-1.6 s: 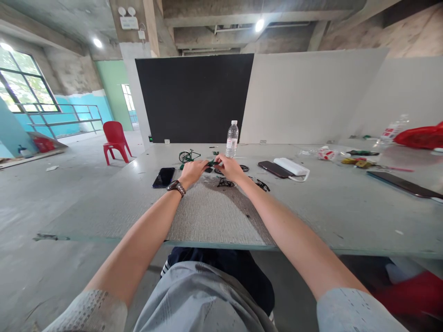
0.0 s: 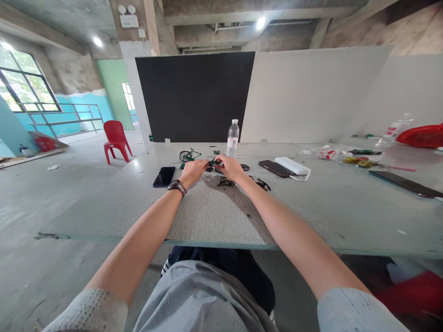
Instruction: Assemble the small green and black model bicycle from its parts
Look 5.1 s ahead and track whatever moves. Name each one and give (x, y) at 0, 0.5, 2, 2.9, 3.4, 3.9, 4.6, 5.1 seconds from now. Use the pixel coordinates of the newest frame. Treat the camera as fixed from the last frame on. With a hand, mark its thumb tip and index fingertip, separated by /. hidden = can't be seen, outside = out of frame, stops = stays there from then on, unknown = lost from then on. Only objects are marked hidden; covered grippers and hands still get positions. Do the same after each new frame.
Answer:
partly assembled green and black model bicycle: (212, 164) (212, 164) (211, 164) (211, 163) (212, 164) (211, 166) (209, 166) (198, 161)
left hand: (209, 166)/(208, 165) (209, 166)/(207, 165) (209, 166)/(207, 166) (211, 165)/(207, 170) (213, 164)/(211, 170) (214, 163)/(213, 172) (213, 164)/(210, 168) (201, 158)/(198, 165)
right hand: (215, 165)/(214, 162) (215, 165)/(215, 162) (215, 164)/(214, 162) (215, 162)/(213, 159) (214, 160)/(213, 157) (214, 161)/(211, 159) (214, 159)/(212, 159) (215, 170)/(213, 171)

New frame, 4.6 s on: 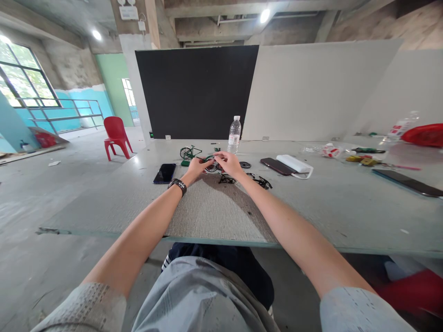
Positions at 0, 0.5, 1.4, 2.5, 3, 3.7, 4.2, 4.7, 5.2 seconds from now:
partly assembled green and black model bicycle: (210, 163) (199, 158) (203, 161) (211, 166) stops
left hand: (214, 161)/(211, 165) (202, 155)/(199, 162) (206, 156)/(204, 160) (216, 164)/(214, 167) (217, 166)/(216, 166) (217, 165)/(215, 167) stops
right hand: (215, 156)/(213, 156) (216, 167)/(214, 168) (230, 166)/(230, 167) (213, 163)/(213, 159) (219, 161)/(217, 162) (227, 171)/(223, 170) (226, 169)/(221, 169) stops

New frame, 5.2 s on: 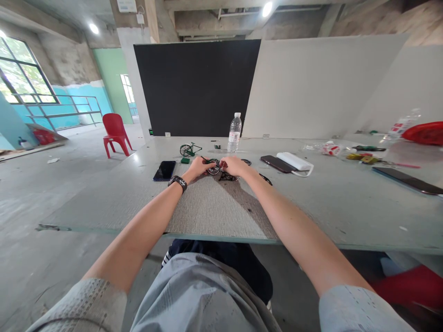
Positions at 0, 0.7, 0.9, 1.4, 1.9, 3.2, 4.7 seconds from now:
partly assembled green and black model bicycle: (211, 166) (212, 166) (212, 167) (212, 166) (212, 165) (205, 159) (206, 159)
left hand: (217, 164)/(214, 167) (216, 165)/(214, 167) (216, 165)/(214, 168) (216, 164)/(214, 167) (217, 163)/(214, 166) (209, 155)/(206, 158) (209, 156)/(206, 159)

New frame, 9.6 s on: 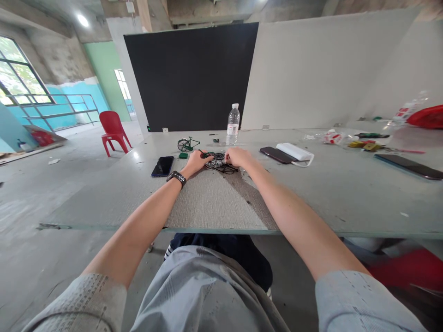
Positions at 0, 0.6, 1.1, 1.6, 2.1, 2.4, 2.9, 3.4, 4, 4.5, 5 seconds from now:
right hand: (227, 163)/(226, 162) (228, 163)/(226, 163) (228, 163)/(227, 164) (226, 163)/(226, 163) (225, 163)/(225, 164) (224, 162)/(224, 163) (218, 164)/(218, 164) (219, 163)/(217, 164) (221, 163)/(220, 163) stops

